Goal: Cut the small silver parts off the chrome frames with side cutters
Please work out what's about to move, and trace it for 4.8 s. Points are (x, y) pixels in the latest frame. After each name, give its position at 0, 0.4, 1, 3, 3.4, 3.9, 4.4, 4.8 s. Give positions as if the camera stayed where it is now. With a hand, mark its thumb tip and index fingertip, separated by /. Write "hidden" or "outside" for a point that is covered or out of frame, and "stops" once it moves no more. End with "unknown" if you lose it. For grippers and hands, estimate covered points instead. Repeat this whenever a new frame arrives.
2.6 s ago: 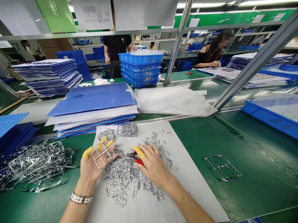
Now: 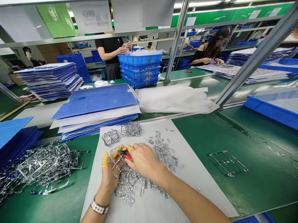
red-handled side cutters: (127, 157) (131, 159) (128, 161) (121, 168) (120, 166) (121, 164) (126, 157) (126, 157)
chrome frame: (116, 164) (116, 162) (116, 162) (114, 151) (111, 161) (113, 162) (113, 164) (115, 164)
left hand: (108, 151)/(119, 148) (106, 150)/(119, 145) (104, 150)/(118, 145) (102, 152)/(109, 141) (99, 149)/(114, 142) (103, 149)/(117, 145) stops
right hand: (126, 157)/(131, 153) (130, 160)/(133, 155) (127, 163)/(132, 158) (123, 162)/(117, 158) (117, 171)/(117, 160) (119, 166)/(122, 158) (125, 157)/(129, 152) (125, 158)/(129, 153)

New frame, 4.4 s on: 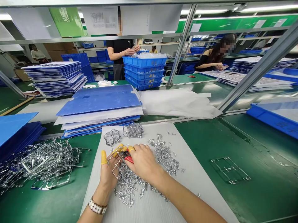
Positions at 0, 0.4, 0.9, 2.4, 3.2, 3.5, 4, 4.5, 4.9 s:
red-handled side cutters: (128, 157) (127, 158) (132, 162) (126, 169) (146, 156) (145, 157) (143, 159) (124, 164) (125, 164)
chrome frame: (115, 163) (117, 163) (114, 161) (114, 160) (80, 157) (80, 157) (80, 157) hidden hidden
chrome frame: (112, 136) (112, 136) (112, 136) (112, 136) (112, 136) (117, 136) (104, 149) (116, 163) (117, 164)
left hand: (105, 149)/(121, 145) (106, 149)/(121, 146) (101, 148)/(118, 144) (99, 149)/(116, 144) (85, 141)/(74, 128) (121, 139)/(117, 130) (95, 139)/(105, 132) (103, 152)/(121, 145) (105, 153)/(121, 147)
right hand: (127, 157)/(131, 152) (127, 158)/(131, 153) (131, 163)/(135, 158) (127, 169)/(129, 162) (145, 157)/(144, 147) (145, 158)/(144, 147) (143, 161)/(141, 151) (123, 166)/(126, 160) (124, 166)/(127, 161)

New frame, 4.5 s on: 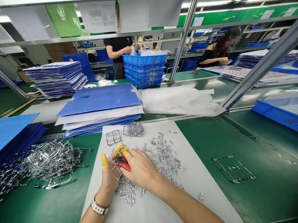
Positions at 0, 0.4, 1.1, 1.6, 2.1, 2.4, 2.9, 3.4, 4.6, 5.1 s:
red-handled side cutters: (124, 164) (125, 163) (130, 162) (130, 158) (131, 169) (127, 170) (125, 171) (131, 157) (128, 165) (130, 158)
right hand: (123, 165)/(126, 160) (124, 166)/(127, 161) (128, 164)/(132, 159) (131, 159)/(134, 157) (130, 169)/(133, 163) (127, 172)/(130, 167) (125, 172)/(129, 167) (127, 160)/(128, 158) (126, 167)/(127, 159) (130, 159)/(133, 156)

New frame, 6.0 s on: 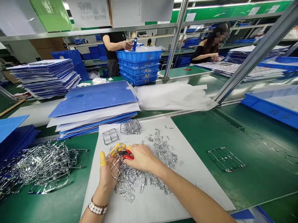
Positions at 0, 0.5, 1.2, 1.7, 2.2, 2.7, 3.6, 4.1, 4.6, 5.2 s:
red-handled side cutters: (127, 155) (126, 155) (127, 156) (130, 156) (129, 162) (128, 161) (124, 169) stops
left hand: (102, 150)/(119, 145) (103, 150)/(118, 145) (104, 150)/(119, 145) (100, 149)/(118, 144) (98, 149)/(117, 144) (100, 151)/(117, 144) (95, 151)/(113, 143) (96, 153)/(113, 143) stops
right hand: (127, 158)/(131, 157) (127, 158)/(131, 157) (127, 157)/(130, 155) (131, 156)/(134, 154) (130, 162)/(132, 159) (129, 162)/(132, 158) (124, 169)/(127, 164) stops

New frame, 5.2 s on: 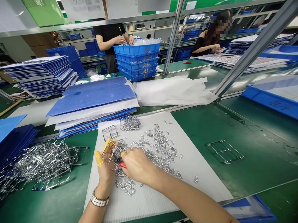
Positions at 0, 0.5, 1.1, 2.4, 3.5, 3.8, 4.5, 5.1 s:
red-handled side cutters: (122, 164) (145, 155) (148, 150) (148, 152) (149, 153) (149, 152) (144, 157) (134, 166)
small silver part: hidden hidden hidden (110, 149) (109, 150) (111, 151) (121, 153) (124, 153)
right hand: (124, 165)/(125, 159) (145, 156)/(141, 146) (146, 151)/(144, 140) (147, 153)/(144, 142) (148, 153)/(144, 143) (148, 152)/(144, 142) (144, 159)/(140, 149) (136, 168)/(124, 158)

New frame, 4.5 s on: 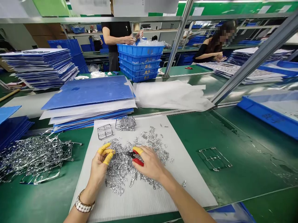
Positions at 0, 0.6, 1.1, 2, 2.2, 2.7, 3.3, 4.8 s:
red-handled side cutters: (136, 158) (125, 166) (128, 160) (139, 150) (137, 152) (136, 153) (135, 156) (134, 157)
left hand: (112, 152)/(110, 146) (116, 154)/(115, 151) (113, 153)/(113, 151) (111, 157)/(113, 155) (115, 159)/(117, 153) (115, 156)/(116, 154) (115, 153)/(114, 151) (111, 151)/(111, 150)
right hand: (136, 160)/(133, 150) (126, 168)/(116, 157) (131, 164)/(122, 154) (140, 153)/(134, 143) (139, 154)/(133, 145) (138, 156)/(132, 147) (137, 158)/(130, 149) (136, 160)/(129, 151)

